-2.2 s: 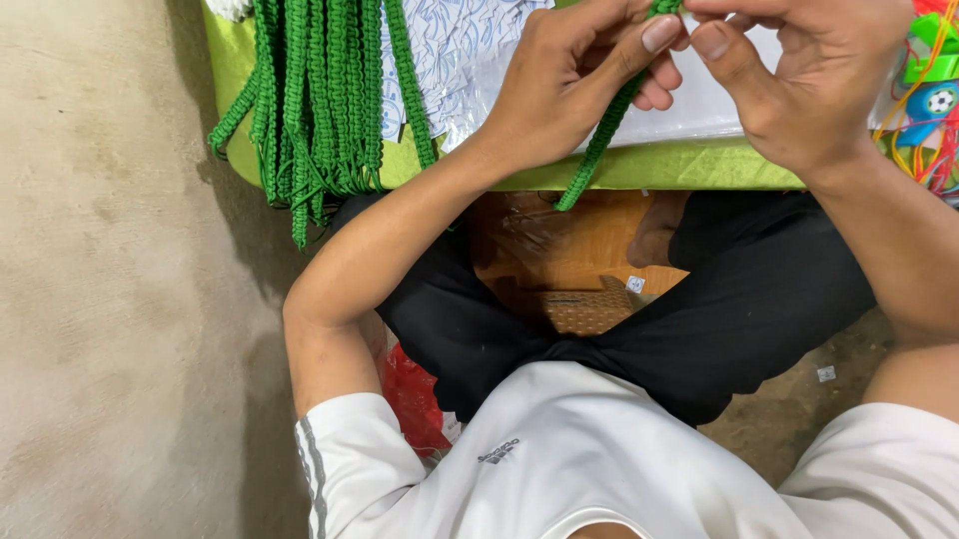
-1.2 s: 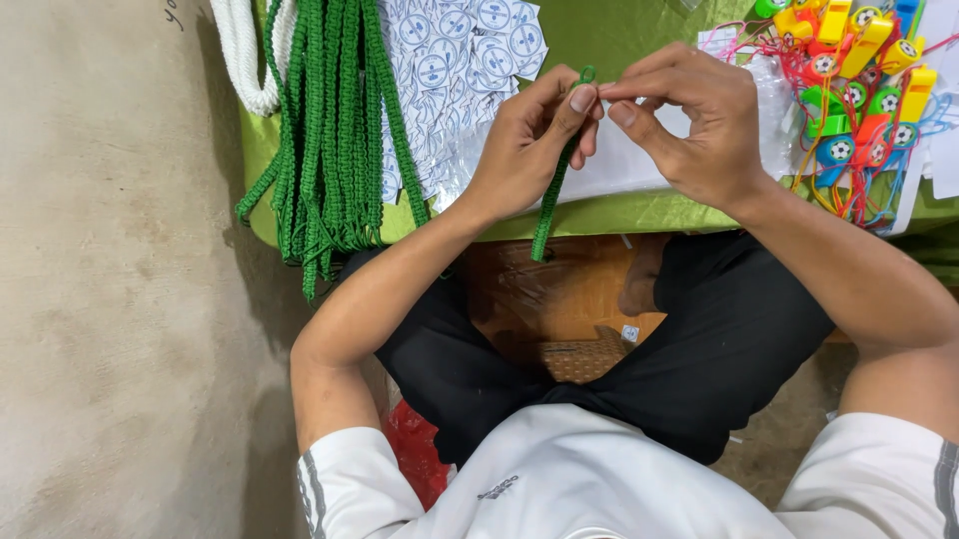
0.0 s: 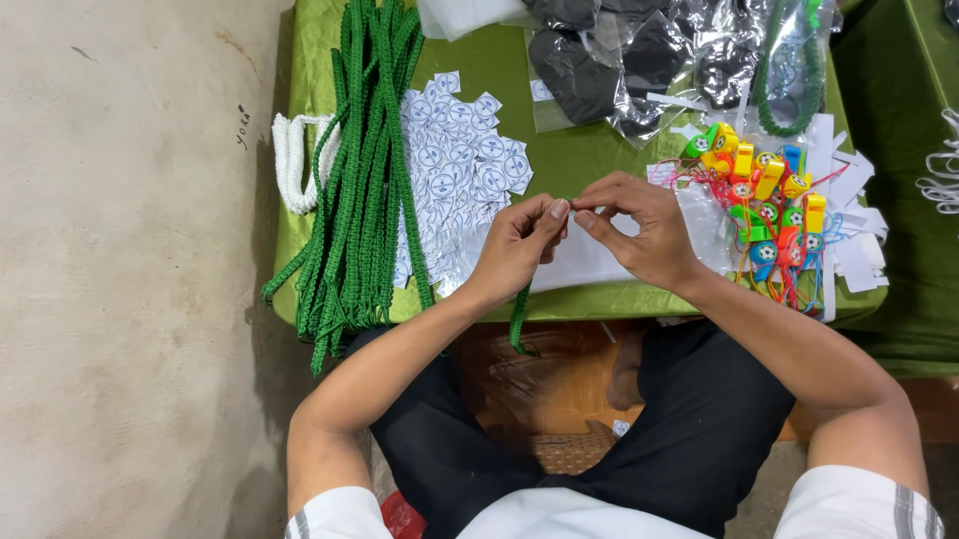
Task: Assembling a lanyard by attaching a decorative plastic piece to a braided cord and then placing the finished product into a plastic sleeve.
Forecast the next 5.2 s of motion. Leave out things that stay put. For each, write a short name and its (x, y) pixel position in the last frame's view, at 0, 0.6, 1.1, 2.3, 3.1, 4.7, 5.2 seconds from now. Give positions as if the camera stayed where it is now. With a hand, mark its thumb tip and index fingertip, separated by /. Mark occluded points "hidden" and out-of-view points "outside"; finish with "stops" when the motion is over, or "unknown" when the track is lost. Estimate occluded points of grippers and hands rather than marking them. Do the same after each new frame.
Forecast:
green braided cord: (523, 296) (522, 306) (517, 309) (485, 258) (492, 279) (540, 286) (543, 279)
yellow soccer-ball whistle with string: (721, 142) (721, 142) (721, 142) (726, 145) (687, 84) hidden hidden
left hand: (560, 200)/(566, 238) (567, 210)/(587, 239) (572, 207)/(567, 254) (466, 173)/(511, 164) (500, 173)/(503, 212) (589, 237)/(554, 236) (591, 230)/(552, 230)
right hand: (576, 215)/(573, 207) (582, 207)/(579, 202) (581, 213)/(579, 215) (713, 139)/(721, 121) (695, 104)/(707, 73) unknown

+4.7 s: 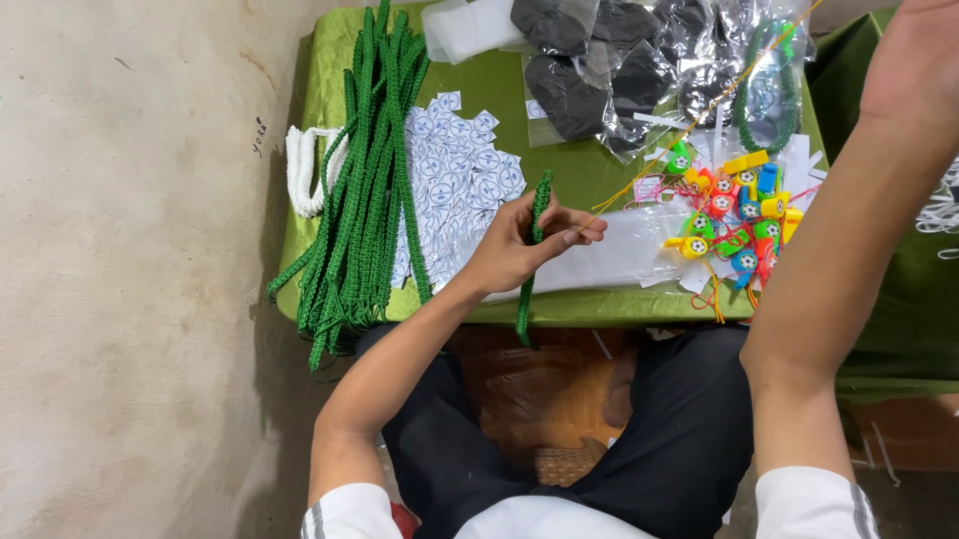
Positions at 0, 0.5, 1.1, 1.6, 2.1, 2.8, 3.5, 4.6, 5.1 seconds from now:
green braided cord: (529, 277) (532, 271) (520, 282) (502, 277) (487, 273) (484, 264) (486, 268) (486, 275) (486, 284)
yellow soccer-ball whistle with string: hidden hidden hidden hidden hidden (773, 36) hidden (657, 135) (657, 135)
left hand: (575, 233)/(542, 230) (577, 226)/(541, 226) (565, 238)/(519, 234) (546, 211)/(500, 226) (531, 198)/(485, 219) (523, 183)/(478, 208) (530, 177)/(498, 203) (515, 174)/(532, 187) (535, 182)/(546, 191)

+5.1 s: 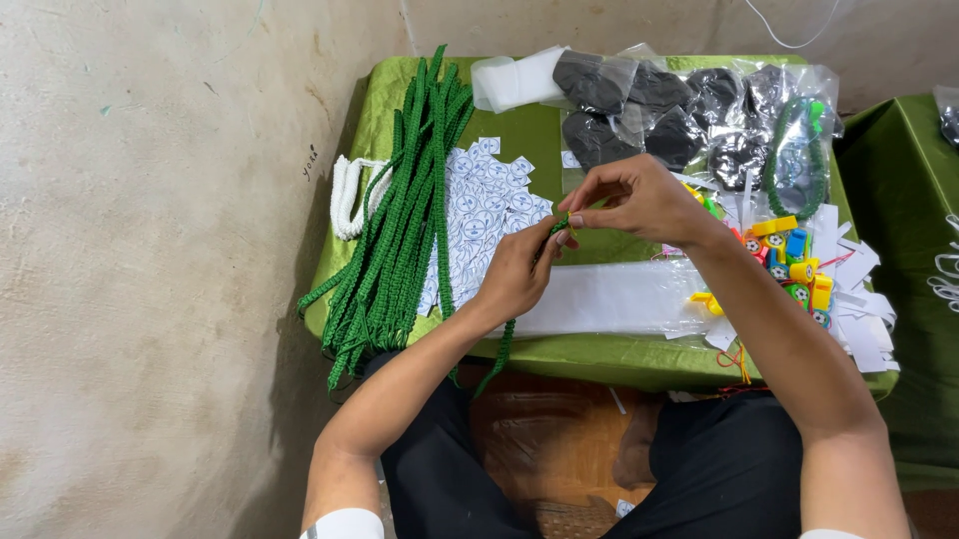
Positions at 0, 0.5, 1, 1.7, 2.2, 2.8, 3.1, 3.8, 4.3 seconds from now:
yellow soccer-ball whistle with string: (691, 193) (691, 193) hidden hidden (582, 248) (585, 258) (579, 243) (544, 206) (577, 251)
left hand: (568, 227)/(577, 237) (569, 231)/(579, 242) (568, 233)/(580, 246) (559, 225)/(582, 220) (563, 227)/(578, 238) (559, 225)/(574, 244) (544, 218)/(564, 232) (519, 198)/(538, 196) (571, 230)/(573, 239)
right hand: (567, 225)/(570, 213) (567, 235)/(573, 217) (573, 239)/(583, 223) (732, 127)/(725, 109) (845, 64)/(838, 60) (601, 252)/(569, 218) (565, 253)/(540, 253) (562, 249)/(544, 245) (601, 213)/(587, 220)

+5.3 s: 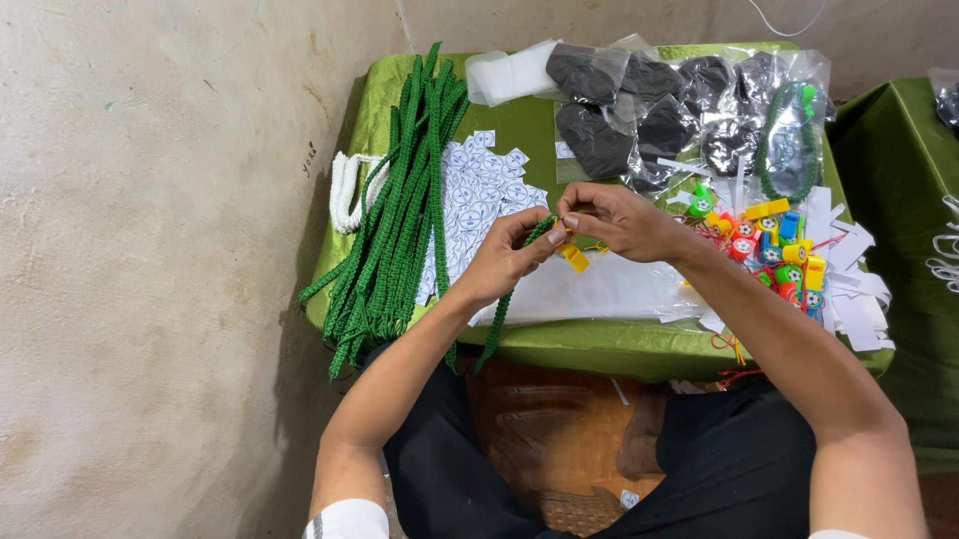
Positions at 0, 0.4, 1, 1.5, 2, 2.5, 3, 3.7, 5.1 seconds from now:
green braided cord: (502, 307) (502, 303) (505, 303) (504, 305) (502, 307) (504, 305) (511, 305) (540, 224) (471, 154)
yellow soccer-ball whistle with string: (574, 256) (572, 242) (550, 214) (540, 210) (543, 215) (555, 220) (567, 247) (649, 161) (609, 273)
left hand: (562, 229)/(561, 244) (557, 220)/(563, 228) (544, 205)/(546, 198) (532, 204)/(539, 194) (536, 202)/(541, 190) (546, 206)/(548, 196) (565, 219)/(566, 217) (562, 222)/(572, 231) (446, 161)/(463, 152)
right hand: (563, 219)/(564, 228) (563, 217)/(568, 224) (556, 201)/(558, 206) (548, 206)/(544, 205) (545, 212)/(547, 201) (556, 206)/(555, 199) (577, 168)/(576, 165) (704, 62)/(706, 62) (601, 250)/(602, 235)

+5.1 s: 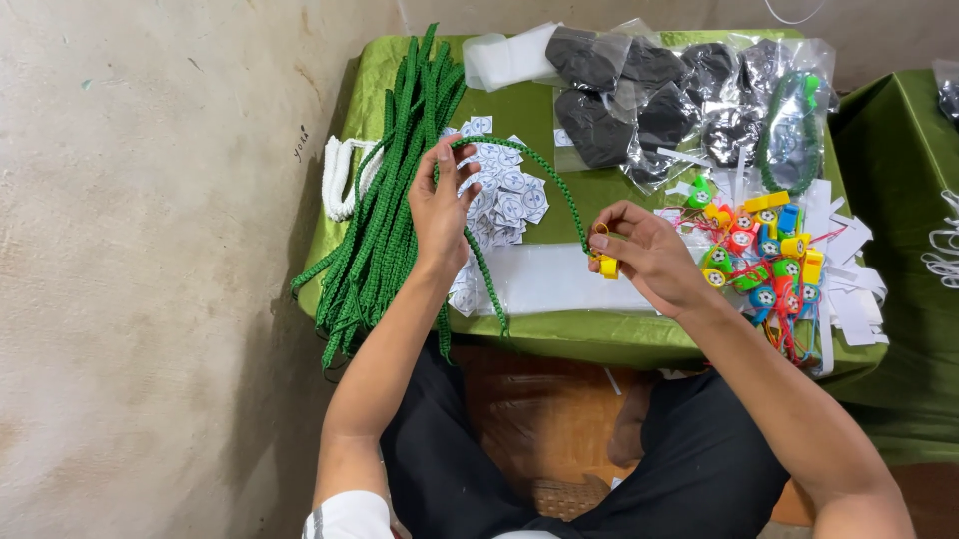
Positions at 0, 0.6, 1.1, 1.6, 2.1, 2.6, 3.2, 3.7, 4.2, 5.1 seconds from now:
green braided cord: (468, 141) (438, 159) (433, 190) (450, 230) (472, 239) (538, 184) (569, 187) stops
yellow soccer-ball whistle with string: (607, 265) (585, 304) (534, 332) (542, 340) (598, 338) (632, 234) (657, 217) (680, 202) stops
left hand: (442, 148)/(459, 138) (409, 147)/(442, 153) (423, 160)/(426, 170) (404, 162)/(415, 184) (387, 169)/(419, 189) (509, 179)/(483, 141) (574, 322)/(580, 282) (563, 302)/(568, 293) (563, 305)/(559, 302) (550, 262)/(545, 261)
right hand: (599, 241)/(600, 226) (571, 266)/(557, 250) (519, 306)/(516, 302) (525, 297)/(513, 293) (537, 270)/(519, 286) (612, 202)/(603, 191) (625, 204)/(622, 182) (588, 278)/(589, 261) (594, 309)/(598, 304) (632, 258)/(618, 252)

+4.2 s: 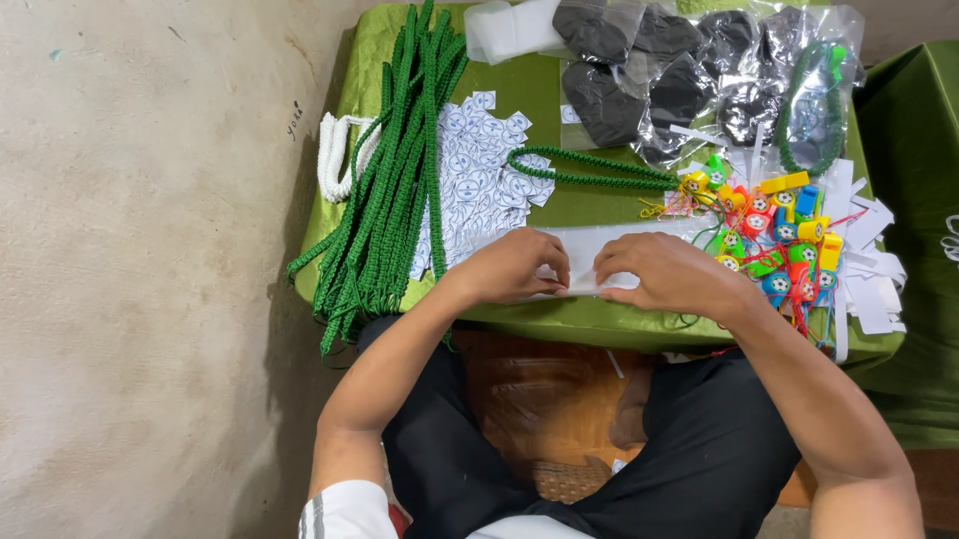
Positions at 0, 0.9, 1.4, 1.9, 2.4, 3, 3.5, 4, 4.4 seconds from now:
clear plastic sleeve: (584, 262) (589, 246) (587, 214) (584, 185) (587, 210) (604, 292) (600, 288) (592, 286) (590, 285)
left hand: (567, 291)/(563, 288) (555, 247)/(549, 246) (543, 222)/(536, 224) (541, 218)/(538, 222) (559, 260)/(557, 259) (568, 234)/(575, 237) (587, 254)/(588, 244) (588, 239)/(586, 231) (591, 239)/(589, 232)
right hand: (599, 296)/(604, 290) (640, 243)/(626, 236) (662, 189)/(663, 175) (717, 148)/(719, 122) (633, 185)/(626, 156) (625, 234)/(620, 184) (598, 255)/(594, 240) (598, 245)/(596, 233) (601, 240)/(603, 230)

